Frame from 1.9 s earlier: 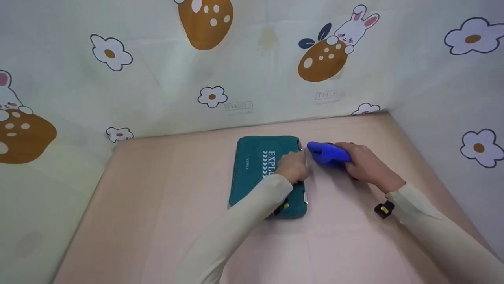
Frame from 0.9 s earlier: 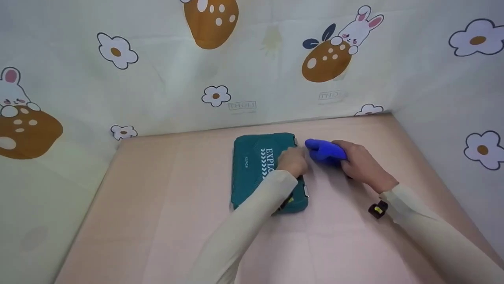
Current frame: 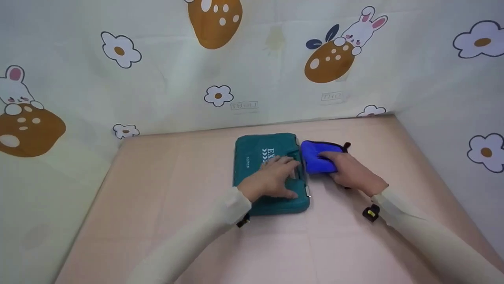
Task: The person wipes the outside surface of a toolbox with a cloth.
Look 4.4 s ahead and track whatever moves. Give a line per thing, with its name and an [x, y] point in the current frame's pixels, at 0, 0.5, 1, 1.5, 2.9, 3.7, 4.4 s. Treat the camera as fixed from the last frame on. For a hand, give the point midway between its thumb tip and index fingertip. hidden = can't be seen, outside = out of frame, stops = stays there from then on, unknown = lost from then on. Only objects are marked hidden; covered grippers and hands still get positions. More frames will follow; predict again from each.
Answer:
blue cloth with black trim: [323, 157] [322, 152] [310, 136] [304, 133] [307, 150] [311, 162] [313, 169]
left hand: [296, 181] [285, 192] [285, 188] unknown
right hand: [323, 166] [323, 155] [309, 133] [300, 132] [300, 152] [304, 164] [305, 171]

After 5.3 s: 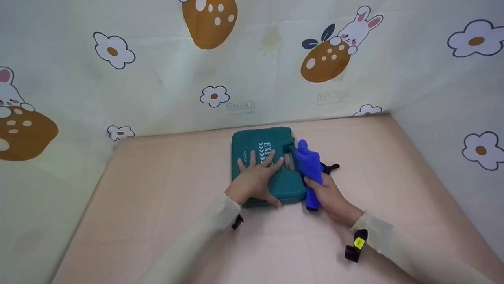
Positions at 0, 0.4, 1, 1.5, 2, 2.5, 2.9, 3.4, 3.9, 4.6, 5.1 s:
blue cloth with black trim: [310, 171] [312, 174] [311, 173] [311, 179] [308, 176] [299, 162] [297, 156] [297, 153] [301, 153] [304, 150] [311, 118]
right hand: [302, 174] [304, 176] [305, 174] [305, 182] [300, 187] [293, 172] [291, 164] [292, 159] [299, 160] [300, 149] [310, 118]

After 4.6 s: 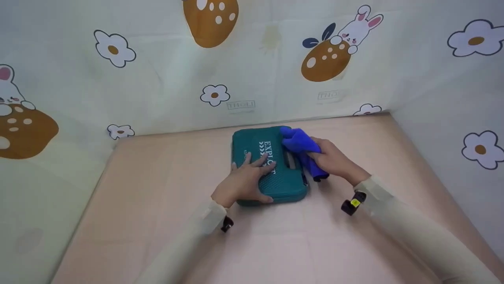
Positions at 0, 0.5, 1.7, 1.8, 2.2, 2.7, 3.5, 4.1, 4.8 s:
blue cloth with black trim: [304, 149] [312, 117] [292, 129] [292, 129] [292, 129] [283, 130] [261, 132] stops
right hand: [300, 148] [310, 117] [288, 136] [288, 136] [287, 138] [276, 139] [255, 142] stops

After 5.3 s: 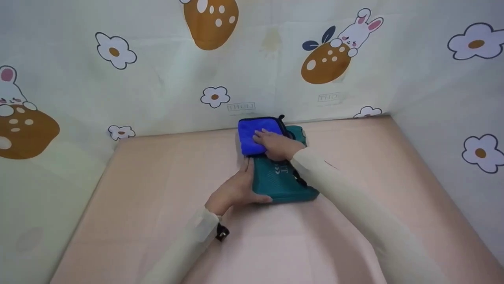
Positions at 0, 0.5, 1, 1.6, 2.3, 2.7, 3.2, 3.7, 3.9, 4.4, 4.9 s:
blue cloth with black trim: [261, 136] [261, 142] [261, 145] [261, 148] [275, 145] [285, 138] [290, 137] [287, 139] [281, 142] [272, 149] [269, 157]

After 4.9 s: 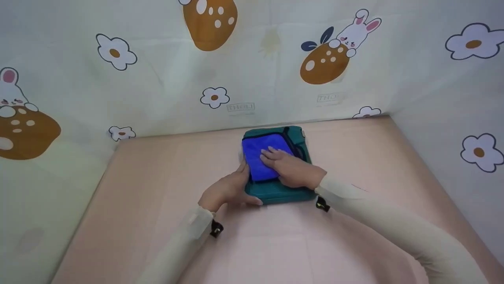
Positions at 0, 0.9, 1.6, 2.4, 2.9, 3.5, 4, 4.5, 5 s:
blue cloth with black trim: [269, 157] [267, 178] [269, 182] [287, 184] [298, 174] [307, 157] [344, 136] [352, 147] [358, 149]
right hand: [265, 168] [261, 191] [263, 195] [291, 198] [302, 185] [309, 167] [347, 141] [355, 147] [352, 160]

